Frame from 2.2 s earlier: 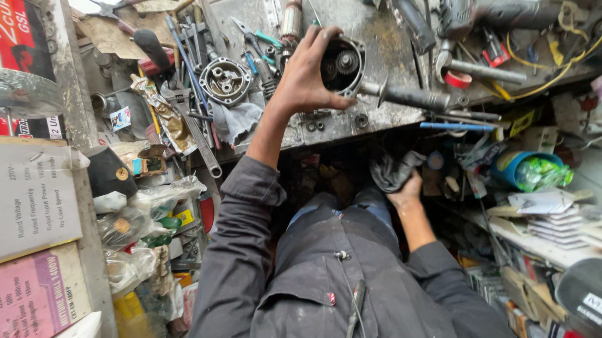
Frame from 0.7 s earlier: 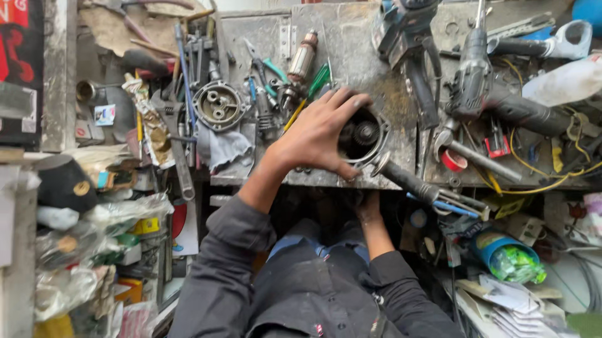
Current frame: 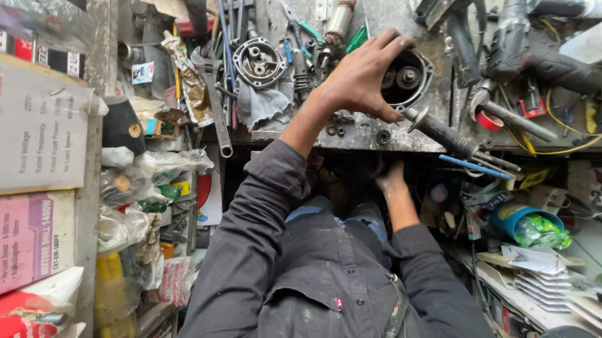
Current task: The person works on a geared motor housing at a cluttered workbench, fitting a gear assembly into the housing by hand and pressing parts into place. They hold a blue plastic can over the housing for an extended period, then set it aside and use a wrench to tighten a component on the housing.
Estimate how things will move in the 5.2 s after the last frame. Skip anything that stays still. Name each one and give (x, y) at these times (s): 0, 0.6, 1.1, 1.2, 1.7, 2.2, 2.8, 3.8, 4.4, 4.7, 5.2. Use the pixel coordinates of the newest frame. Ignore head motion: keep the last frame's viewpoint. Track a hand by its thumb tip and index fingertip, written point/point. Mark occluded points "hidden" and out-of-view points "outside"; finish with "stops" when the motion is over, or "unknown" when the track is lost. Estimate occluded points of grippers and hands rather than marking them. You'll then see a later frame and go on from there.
metal gear housing with side handle: (403, 79) (416, 70) (430, 53) (430, 55) (421, 59) (423, 51) (419, 49) (419, 42) stops
left hand: (403, 118)/(421, 30) (411, 110)/(421, 28) (436, 91)/(423, 14) (437, 93)/(430, 8) (424, 97)/(418, 20) (431, 89)/(417, 12) (427, 86)/(413, 11) (430, 79)/(412, 3) stops
right hand: (395, 129)/(377, 117) (423, 175)/(415, 175) (464, 84)/(476, 45) (442, 87)/(458, 35) outside outside (528, 31)/(555, 21) (537, 23)/(544, 2) (529, 20)/(512, 16) (528, 20)/(504, 17) (538, 22)/(528, 17)

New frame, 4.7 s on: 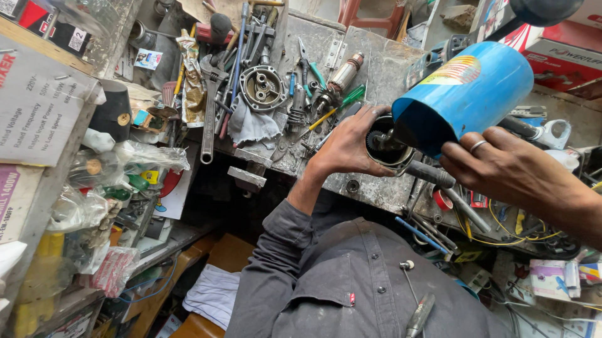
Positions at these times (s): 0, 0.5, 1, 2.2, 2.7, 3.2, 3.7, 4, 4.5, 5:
metal gear housing with side handle: (388, 143) (388, 143) (387, 146) (379, 161) (380, 165) (380, 164) (381, 165) (380, 163) (382, 162) (375, 161)
blue plastic can with yellow label: (463, 98) (473, 90) (461, 89) (414, 113) (412, 113) (411, 112) (413, 110) (411, 112) (414, 110) (429, 108)
left hand: (392, 173)/(390, 107) (393, 175)/(391, 108) (390, 176)/(388, 109) (386, 178)/(388, 121) (382, 179)/(386, 124) (383, 178)/(387, 121) (383, 178)/(388, 124) (382, 178)/(388, 124) (383, 178)/(386, 118) (383, 175)/(382, 113)
right hand: (469, 160)/(454, 150) (478, 161)/(472, 155) (466, 165)/(443, 155) (423, 172)/(403, 169) (408, 161)/(426, 136) (417, 150)/(425, 131) (420, 151)/(438, 117) (413, 148)/(453, 121) (415, 144)/(465, 118) (416, 136)/(486, 123)

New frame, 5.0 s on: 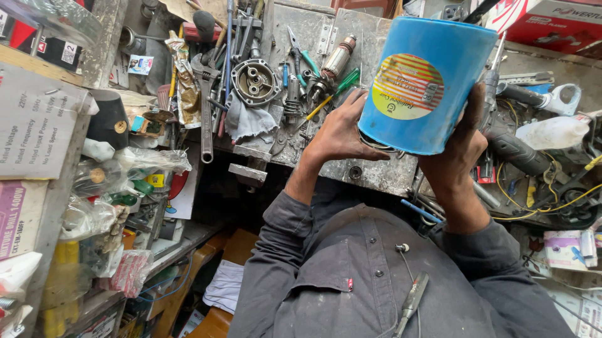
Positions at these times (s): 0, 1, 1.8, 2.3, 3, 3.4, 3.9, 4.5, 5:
metal gear housing with side handle: (378, 144) (371, 138) (369, 137) (366, 138) (366, 135) (368, 133) stops
blue plastic can with yellow label: (425, 84) (443, 78) (442, 79) (443, 80) (446, 81) (450, 79) (453, 79) stops
right hand: (418, 115)/(488, 94) (433, 117)/(511, 94) (430, 112)/(510, 92) (432, 113)/(511, 93) (441, 112)/(511, 95) (439, 112)/(516, 94) (441, 114)/(520, 95) (444, 114)/(521, 93) (447, 113)/(524, 93)

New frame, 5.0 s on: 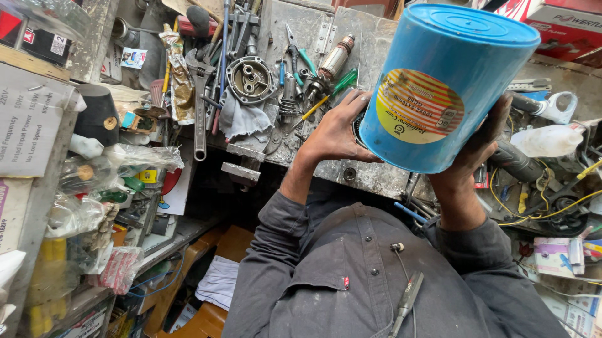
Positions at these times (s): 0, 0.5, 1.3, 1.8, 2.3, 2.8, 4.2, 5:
blue plastic can with yellow label: (443, 87) (448, 87) (449, 85) (443, 87) (405, 100) (407, 96) (400, 98) (393, 95)
left hand: (382, 160)/(378, 92) (383, 162)/(380, 92) (383, 161)/(381, 91) (384, 162)/(381, 94) (381, 159)/(386, 107) (384, 164)/(389, 106) (386, 158)/(393, 97) (387, 160)/(394, 98)
right hand: (434, 119)/(508, 103) (447, 116)/(509, 104) (450, 116)/(511, 103) (448, 116)/(498, 100) (403, 123)/(453, 106) (403, 123)/(454, 99) (409, 118)/(433, 102) (402, 123)/(435, 101)

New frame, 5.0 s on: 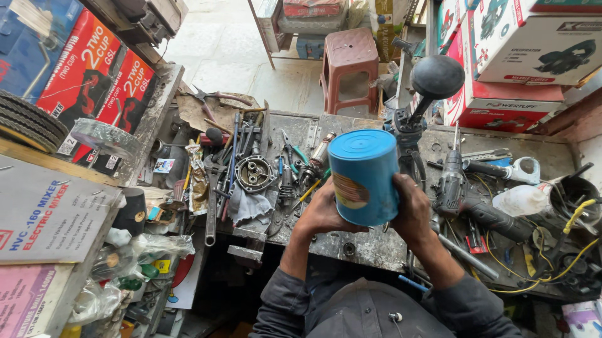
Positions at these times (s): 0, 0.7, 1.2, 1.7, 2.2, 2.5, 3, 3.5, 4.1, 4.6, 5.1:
blue plastic can with yellow label: (364, 177) (364, 177) (366, 178) (368, 177) (369, 178) (366, 180) (366, 180) (371, 181) (376, 186) stops
right hand: (378, 198)/(397, 179) (378, 197)/(398, 175) (380, 198)/(399, 179) (381, 197)/(402, 181) (378, 198)/(403, 177) (381, 199)/(397, 184) (379, 199)/(396, 183) (380, 203)/(417, 181) (379, 205)/(414, 185) (379, 205)/(407, 178) (379, 203)/(410, 176)

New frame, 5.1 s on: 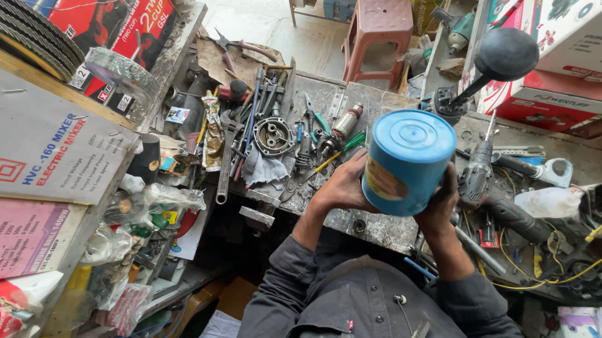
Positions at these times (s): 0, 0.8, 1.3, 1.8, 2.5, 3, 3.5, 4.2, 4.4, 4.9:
blue plastic can with yellow label: (407, 162) (409, 163) (408, 161) (403, 164) (396, 160) (397, 162) (398, 165) (399, 169) (394, 165) (393, 164)

